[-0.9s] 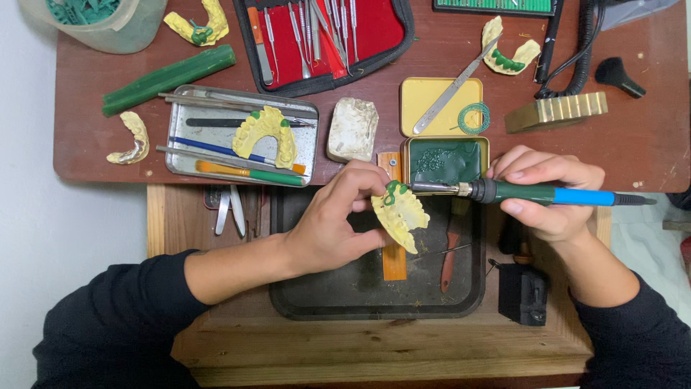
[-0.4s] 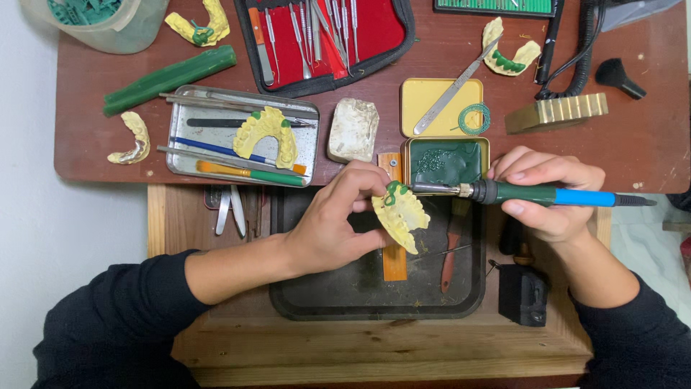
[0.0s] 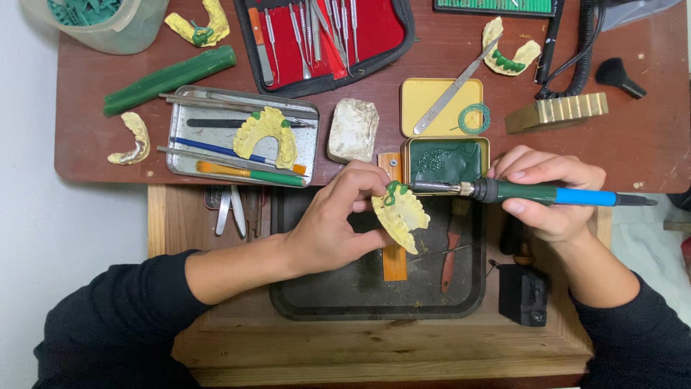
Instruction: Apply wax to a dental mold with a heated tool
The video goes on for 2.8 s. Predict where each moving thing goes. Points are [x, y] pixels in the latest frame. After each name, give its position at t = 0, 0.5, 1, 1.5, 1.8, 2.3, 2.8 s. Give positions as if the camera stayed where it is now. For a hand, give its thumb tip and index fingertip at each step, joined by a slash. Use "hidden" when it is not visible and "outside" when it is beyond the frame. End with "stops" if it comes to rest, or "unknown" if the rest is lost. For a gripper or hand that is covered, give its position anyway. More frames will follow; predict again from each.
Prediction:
yellow dental mold with green wax: [399, 215] [400, 215] [400, 221] [398, 220] [394, 204] [384, 212] [384, 224]
green and blue soldering iron: [525, 193] [533, 189] [545, 174] [546, 174] [550, 171] stops
left hand: [401, 240]/[384, 197] [401, 240]/[384, 197] [398, 241]/[389, 204] [394, 238]/[389, 203] [389, 235]/[383, 175] [363, 224]/[382, 169] [366, 231]/[400, 188]
right hand: [507, 207]/[515, 178] [518, 201]/[522, 174] [545, 181]/[545, 159] [546, 179]/[542, 158] [552, 175]/[547, 156] stops

